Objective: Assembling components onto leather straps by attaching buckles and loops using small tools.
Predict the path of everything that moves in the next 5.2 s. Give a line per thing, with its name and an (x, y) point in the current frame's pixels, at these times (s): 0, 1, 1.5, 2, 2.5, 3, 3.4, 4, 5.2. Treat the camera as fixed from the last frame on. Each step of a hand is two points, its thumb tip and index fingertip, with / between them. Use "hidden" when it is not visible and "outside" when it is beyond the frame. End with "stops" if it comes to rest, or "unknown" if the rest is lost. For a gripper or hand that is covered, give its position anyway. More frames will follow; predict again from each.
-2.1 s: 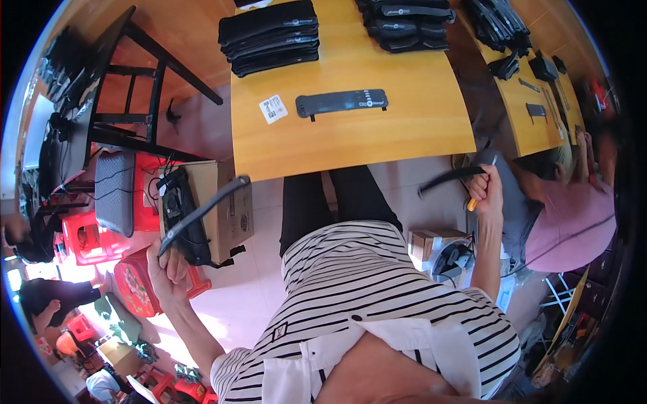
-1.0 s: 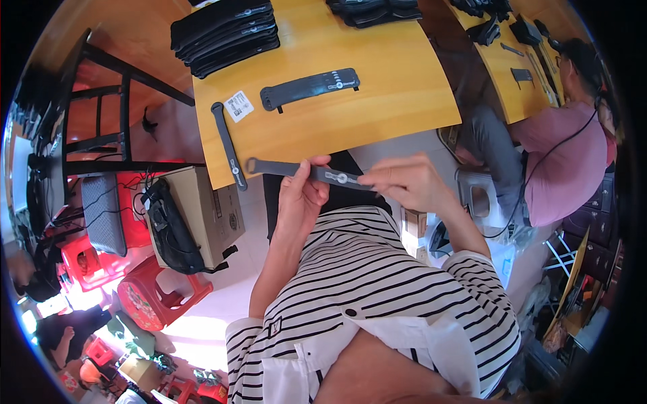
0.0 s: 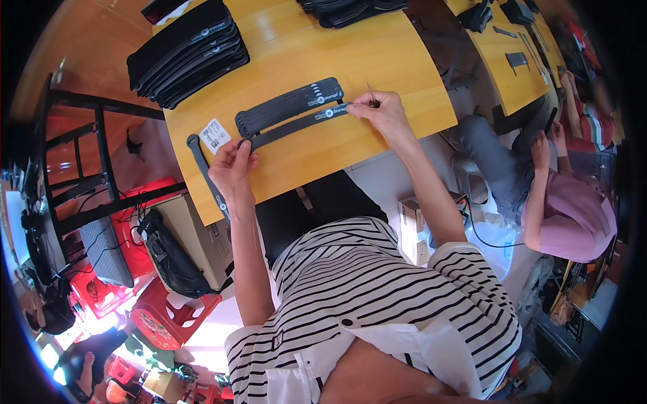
black logo strap with loop end: (293, 126) (293, 112) (293, 113) (294, 113) (293, 113) (293, 114) (290, 116) (291, 116) (284, 127)
stuck-together bundle of black straps: (207, 176) (207, 176) (207, 176) (207, 176) (207, 176) (207, 176) (207, 176) (207, 176) (224, 178)
small awl with yellow handle: (373, 99) (362, 93) (362, 93) (362, 92) (362, 93) (361, 93) (358, 91) (357, 85) (289, 212)
left hand: (246, 143)/(243, 140) (245, 133)/(243, 132) (245, 133)/(243, 132) (246, 132)/(244, 132) (245, 132)/(243, 133) (245, 131)/(242, 132) (246, 130)/(243, 132) (247, 127)/(239, 129) (247, 205)/(251, 195)
right hand: (349, 107)/(353, 109) (343, 99)/(347, 100) (344, 98)/(348, 100) (344, 98)/(349, 100) (344, 97)/(348, 100) (343, 98)/(348, 100) (343, 96)/(348, 99) (343, 93)/(349, 94) (264, 215)/(266, 205)

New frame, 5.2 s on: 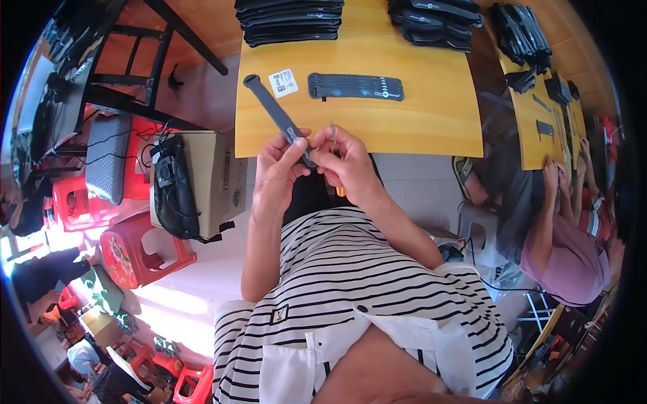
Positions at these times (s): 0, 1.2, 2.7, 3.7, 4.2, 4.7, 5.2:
stuck-together bundle of black straps: (279, 118) (264, 132) (251, 156) (265, 121) (286, 127) (278, 117) (277, 145)
left hand: (301, 141)/(306, 136) (309, 143)/(307, 135) (321, 137)/(309, 134) (318, 146)/(312, 142) (317, 144)/(322, 145) (314, 146)/(322, 145) (316, 167)/(310, 176)
right hand: (313, 155)/(318, 148) (346, 168)/(326, 147) (341, 159)/(333, 136) (341, 165)/(336, 145) (347, 171)/(333, 156) (345, 178)/(323, 159) (328, 173)/(316, 161)

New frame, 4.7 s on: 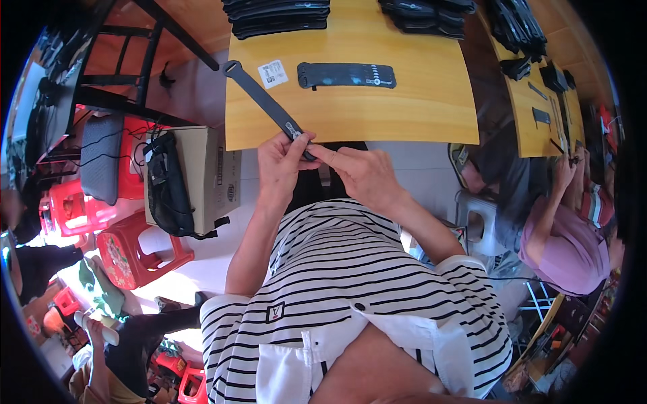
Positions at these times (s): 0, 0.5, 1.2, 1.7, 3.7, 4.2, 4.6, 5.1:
stuck-together bundle of black straps: (269, 107) (268, 136) (268, 126) (287, 127) (270, 194) (219, 98) (254, 102) (254, 102)
black logo strap with loop end: hidden hidden hidden hidden (397, 165) (428, 167) (405, 152) (340, 152)
small awl with yellow handle: hidden hidden hidden (341, 166) (438, 178) (465, 156) (452, 163) (432, 172)
left hand: (305, 134)/(313, 134) (307, 156)/(302, 165) (301, 161)/(293, 180) (295, 159)/(293, 187) (201, 188)/(197, 209) (193, 142)/(212, 162) (260, 151)/(288, 179) (332, 136)/(345, 140)
right hand: (338, 166)/(315, 147) (320, 162)/(307, 149) (319, 167)/(299, 153) (318, 170)/(304, 151) (464, 139)/(467, 152) (470, 163)/(472, 173) (448, 175)/(446, 163) (403, 182)/(397, 165)

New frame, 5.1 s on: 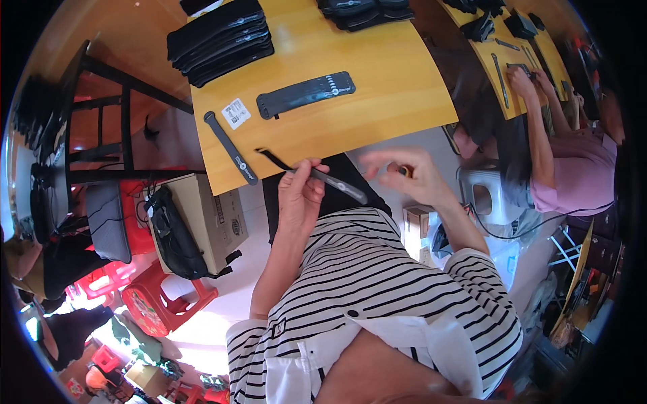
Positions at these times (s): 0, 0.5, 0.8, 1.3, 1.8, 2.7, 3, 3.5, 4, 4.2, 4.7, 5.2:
black logo strap with loop end: (313, 174) (326, 160) (323, 141) (309, 111) (310, 108) stops
small awl with yellow handle: (404, 171) (395, 167) (396, 139) (378, 95) (374, 93) (374, 93) (377, 93) (374, 93) (373, 92) (372, 92) (370, 89) (369, 86)
left hand: (301, 160)/(315, 160) (289, 158)/(301, 154) (285, 151)/(288, 147) (266, 122)/(265, 119) (265, 120)/(262, 120) (264, 119)/(261, 120) (266, 118)/(263, 119) (264, 117)/(262, 119) stops
right hand: (377, 189)/(366, 174) (377, 154)/(376, 163) (377, 127)/(379, 124) (359, 99)/(364, 101) (357, 97)/(361, 99) (358, 96)/(362, 98) (359, 96)/(363, 98) (357, 96)/(362, 99) stops

